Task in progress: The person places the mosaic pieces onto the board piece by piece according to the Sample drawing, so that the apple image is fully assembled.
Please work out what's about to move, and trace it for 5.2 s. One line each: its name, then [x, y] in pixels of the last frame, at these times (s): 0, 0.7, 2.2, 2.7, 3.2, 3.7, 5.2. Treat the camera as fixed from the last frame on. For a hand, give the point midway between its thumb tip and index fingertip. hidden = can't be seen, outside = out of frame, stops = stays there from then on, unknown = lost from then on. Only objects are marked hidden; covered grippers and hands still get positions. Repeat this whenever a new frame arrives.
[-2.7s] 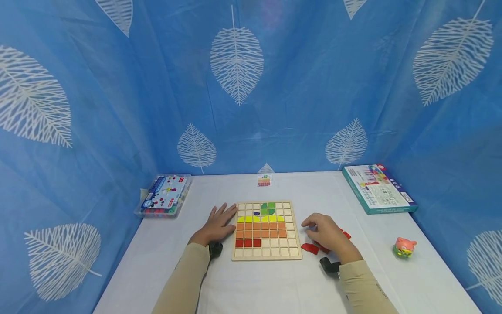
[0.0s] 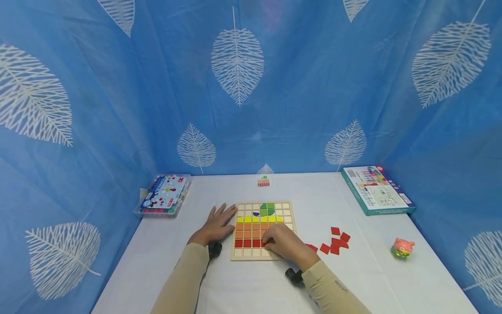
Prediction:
red square tile: [313, 249] [313, 249] [310, 243] [290, 241] [273, 243] stops
right hand: [265, 247] [307, 238] [313, 245] [291, 244] [276, 247] [275, 245] [321, 250]

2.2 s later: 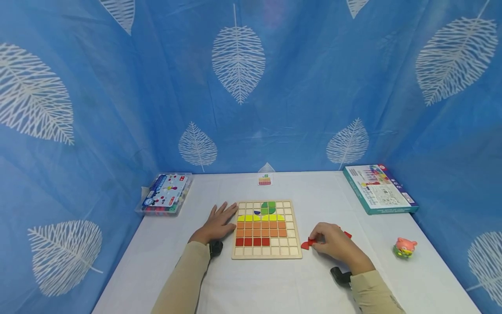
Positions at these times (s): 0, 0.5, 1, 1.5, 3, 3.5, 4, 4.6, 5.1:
red square tile: [311, 242] [291, 240] [274, 242] stops
red square tile: [326, 247] [326, 247] [326, 247] [326, 247] [321, 246] [299, 241] [283, 242] stops
right hand: [314, 244] [292, 243] [276, 246] [276, 244] [322, 249] [300, 245] [284, 245] [285, 244] [302, 241]

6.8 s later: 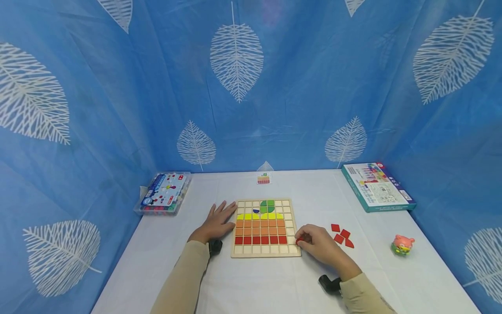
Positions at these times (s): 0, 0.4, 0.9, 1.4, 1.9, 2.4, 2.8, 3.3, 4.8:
red quarter-circle tile: [299, 240] [273, 239] [244, 244] [239, 248] stops
red square tile: [335, 228] [335, 228] [335, 228] [335, 228] [335, 228] [335, 228] [335, 228] hidden [300, 226]
right hand: [298, 243] [272, 244] [243, 248] [237, 250] [237, 251] [238, 252] [259, 234] [321, 223] [299, 230]

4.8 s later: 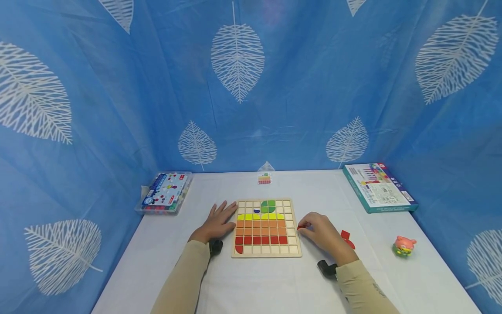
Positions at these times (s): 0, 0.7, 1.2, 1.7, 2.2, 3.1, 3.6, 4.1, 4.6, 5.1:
red square tile: [301, 227] [255, 246] [248, 249] stops
red square tile: [345, 235] [345, 235] [345, 235] [345, 235] [345, 235] [345, 235] [340, 231] [301, 232] [260, 246] [256, 249]
right hand: [300, 231] [253, 252] [246, 255] [251, 253] [290, 241] [344, 238] [341, 235] [302, 235] [262, 250] [257, 254]

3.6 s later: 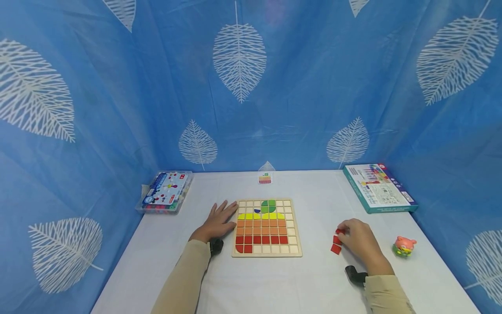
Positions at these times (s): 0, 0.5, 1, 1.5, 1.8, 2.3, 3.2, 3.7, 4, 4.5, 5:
red square tile: [340, 231] [301, 232] [261, 246] [256, 248] stops
red square tile: [337, 241] [337, 241] [337, 241] [337, 241] [337, 241] [337, 241] [337, 241] [338, 241] [336, 240] [300, 238] [266, 249]
right hand: [341, 235] [302, 235] [263, 249] [257, 254] [262, 251] [304, 236] [331, 239] [340, 246] [338, 244] [301, 241] [268, 253]

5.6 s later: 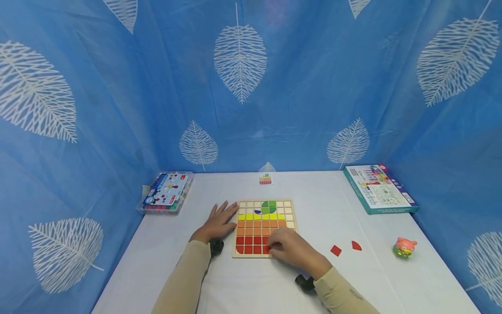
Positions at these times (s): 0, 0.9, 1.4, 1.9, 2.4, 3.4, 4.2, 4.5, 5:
red square tile: [336, 250] [336, 250] [335, 250] [328, 249] [308, 243] [275, 249] stops
right hand: [271, 251] [330, 248] [340, 254] [328, 254] [307, 248] [274, 255] [336, 236] [355, 249] [347, 249]

